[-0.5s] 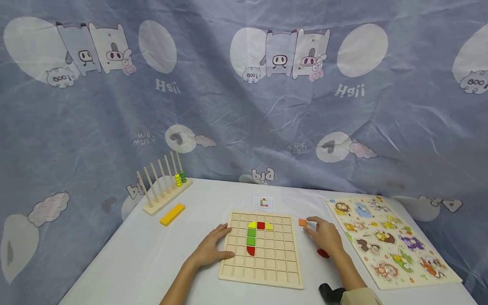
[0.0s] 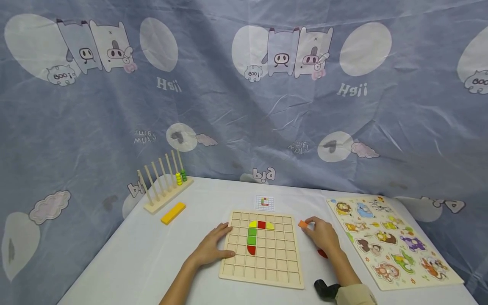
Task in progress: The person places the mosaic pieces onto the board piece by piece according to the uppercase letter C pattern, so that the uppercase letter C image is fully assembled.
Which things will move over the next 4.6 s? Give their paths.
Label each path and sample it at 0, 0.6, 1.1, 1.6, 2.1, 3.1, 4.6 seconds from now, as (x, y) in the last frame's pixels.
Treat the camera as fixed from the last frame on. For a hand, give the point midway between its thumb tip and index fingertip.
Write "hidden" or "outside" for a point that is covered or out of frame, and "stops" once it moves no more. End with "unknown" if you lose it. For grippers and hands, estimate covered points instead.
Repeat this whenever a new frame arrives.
orange square mosaic tile: (303, 225) (298, 231) (275, 245) (262, 250) stops
red quarter-circle mosaic tile: (322, 252) (322, 252) (322, 252) (322, 252) (322, 252) (324, 253) (308, 245)
right hand: (311, 226) (304, 233) (282, 247) (268, 252) (268, 252) (323, 250) (309, 245)

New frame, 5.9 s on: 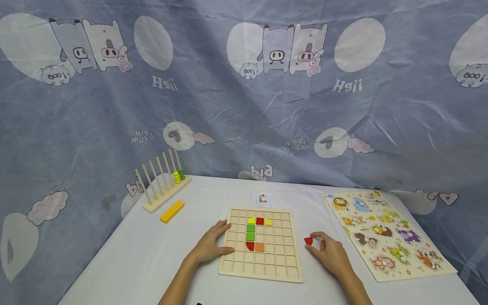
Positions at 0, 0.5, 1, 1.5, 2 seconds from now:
red quarter-circle mosaic tile: (309, 241) (308, 239) (282, 242) (270, 246) (269, 247)
right hand: (314, 242) (313, 241) (288, 244) (275, 248) (274, 248)

